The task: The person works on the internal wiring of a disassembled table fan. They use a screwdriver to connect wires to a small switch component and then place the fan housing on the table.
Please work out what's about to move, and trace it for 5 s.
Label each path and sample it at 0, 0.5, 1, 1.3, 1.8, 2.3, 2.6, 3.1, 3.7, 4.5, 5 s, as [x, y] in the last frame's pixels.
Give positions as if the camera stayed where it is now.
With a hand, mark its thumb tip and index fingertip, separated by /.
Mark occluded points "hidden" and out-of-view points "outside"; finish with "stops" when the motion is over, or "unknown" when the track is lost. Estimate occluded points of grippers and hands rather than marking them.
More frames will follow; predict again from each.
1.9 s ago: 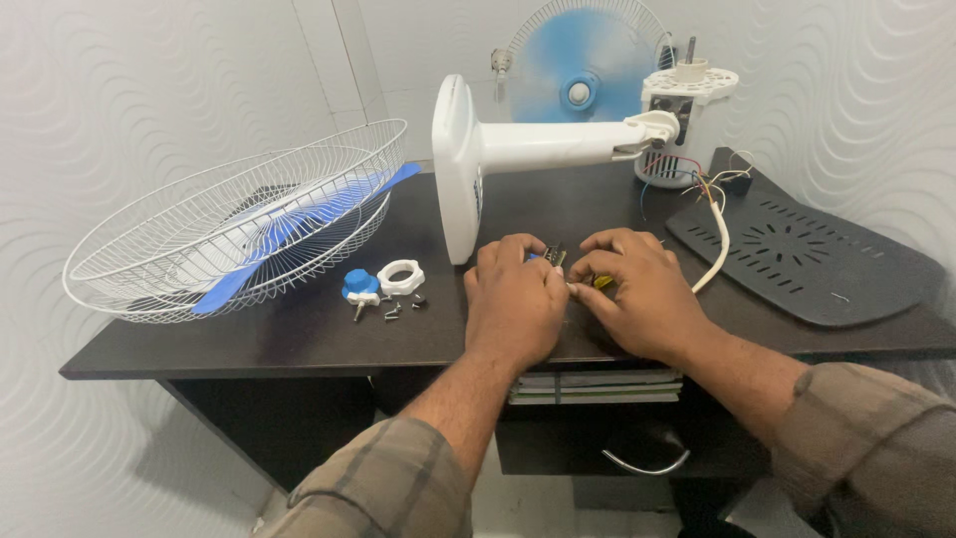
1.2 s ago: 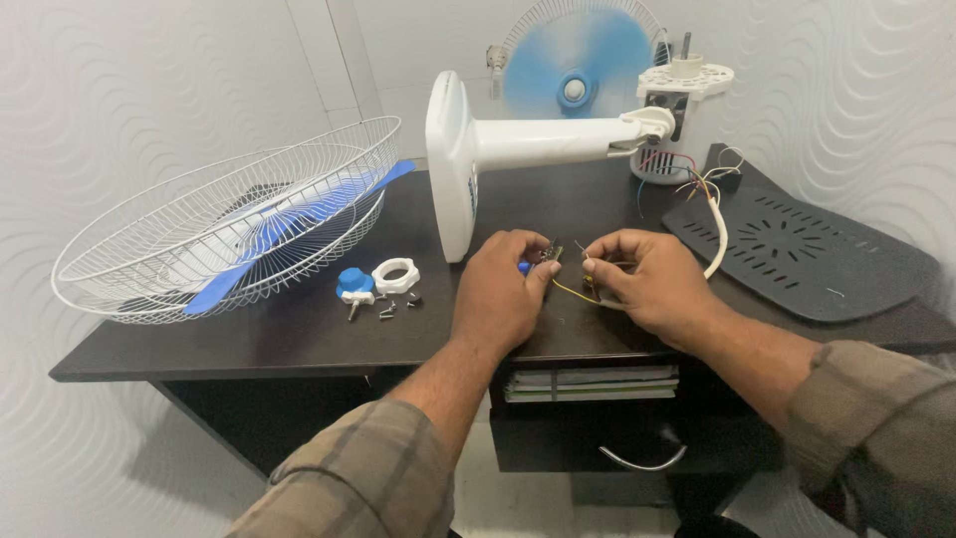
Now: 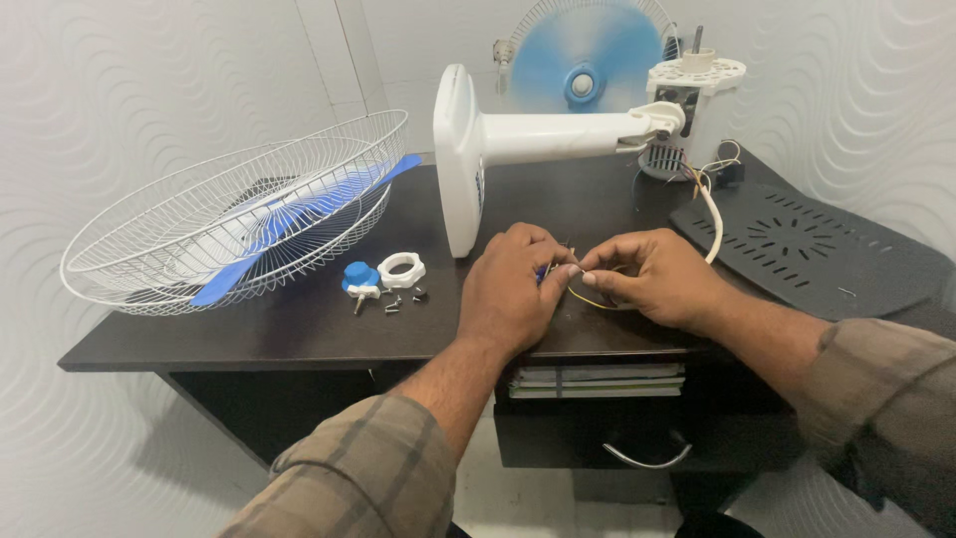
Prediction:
fan speed switch with blue buttons: [550, 271] [563, 257] [554, 273] [555, 275] [557, 272] [548, 262] [548, 266] [552, 261] [557, 268] stops
left hand: [575, 273]/[568, 271] [564, 270]/[562, 272] [578, 283]/[575, 264] [573, 279]/[570, 271] [569, 276]/[568, 272] [566, 271]/[564, 246] [568, 272]/[563, 258] [551, 263]/[555, 254] [567, 273]/[565, 261] [577, 282]/[562, 258] [550, 247]/[546, 252]

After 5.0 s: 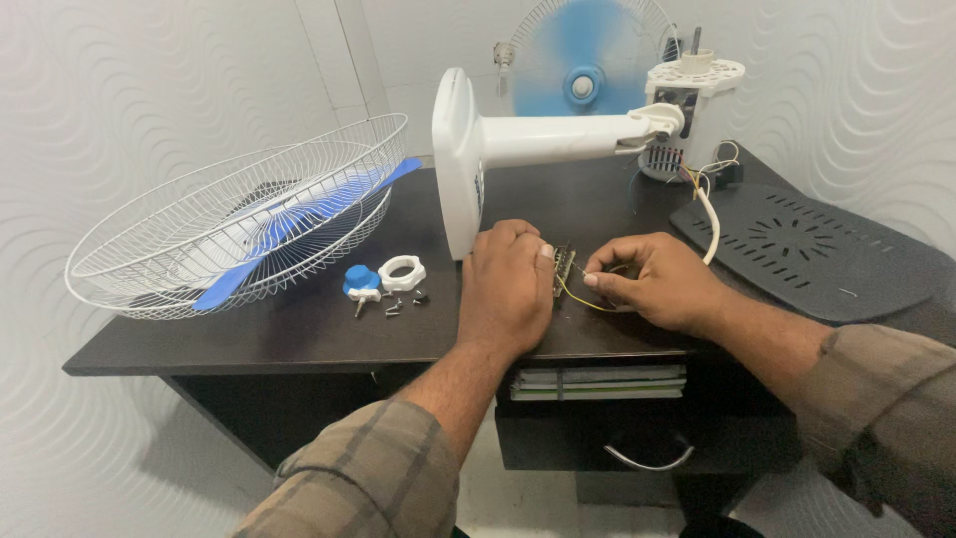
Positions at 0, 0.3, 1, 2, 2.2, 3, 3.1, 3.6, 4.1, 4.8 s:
fan speed switch with blue buttons: [560, 269] [556, 269] [568, 266] [545, 274] [552, 274] [556, 270] [559, 276] [563, 266] [544, 258] [553, 257]
left hand: [550, 250]/[546, 254] [576, 277]/[571, 255] [570, 266]/[562, 277] [579, 279]/[569, 268] [573, 273]/[566, 272] [567, 274]/[566, 254] [568, 272]/[570, 263] [567, 271]/[568, 264] [547, 253]/[547, 253] [608, 267]/[598, 255]

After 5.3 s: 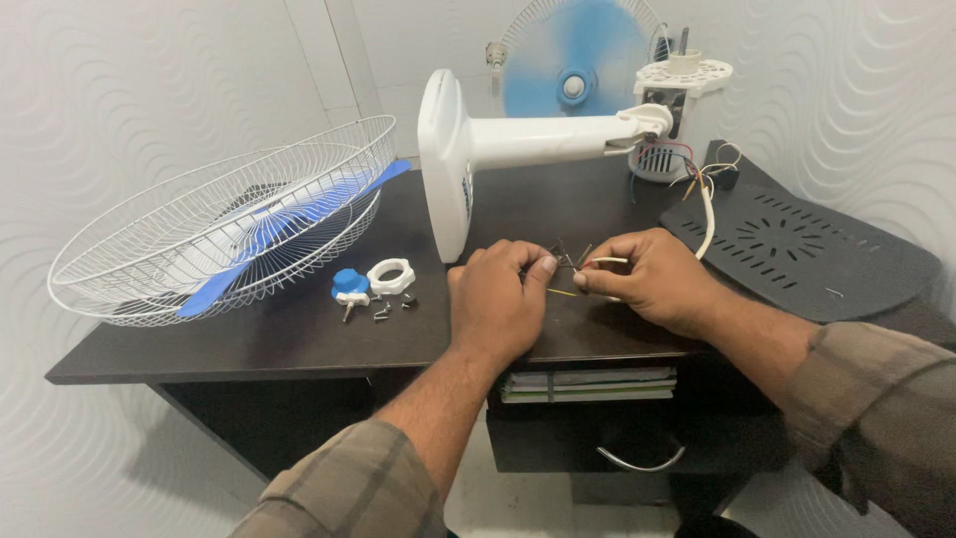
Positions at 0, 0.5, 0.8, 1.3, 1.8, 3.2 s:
fan speed switch with blue buttons: [554, 257] [552, 261] [536, 267] [540, 264] hidden [549, 253]
white cable with colored wires: [707, 244] [703, 244] [704, 240] [667, 288] [671, 297] [724, 237]
left hand: [552, 259]/[550, 266] [546, 251]/[545, 280] [540, 257]/[523, 263] [539, 278]/[531, 259] [595, 282]/[579, 248] [596, 285]/[598, 271]
right hand: [581, 281]/[581, 284] [582, 285]/[582, 289] [590, 269]/[592, 269] [629, 239]/[627, 237] [632, 269]/[622, 260] [630, 271]/[622, 265]

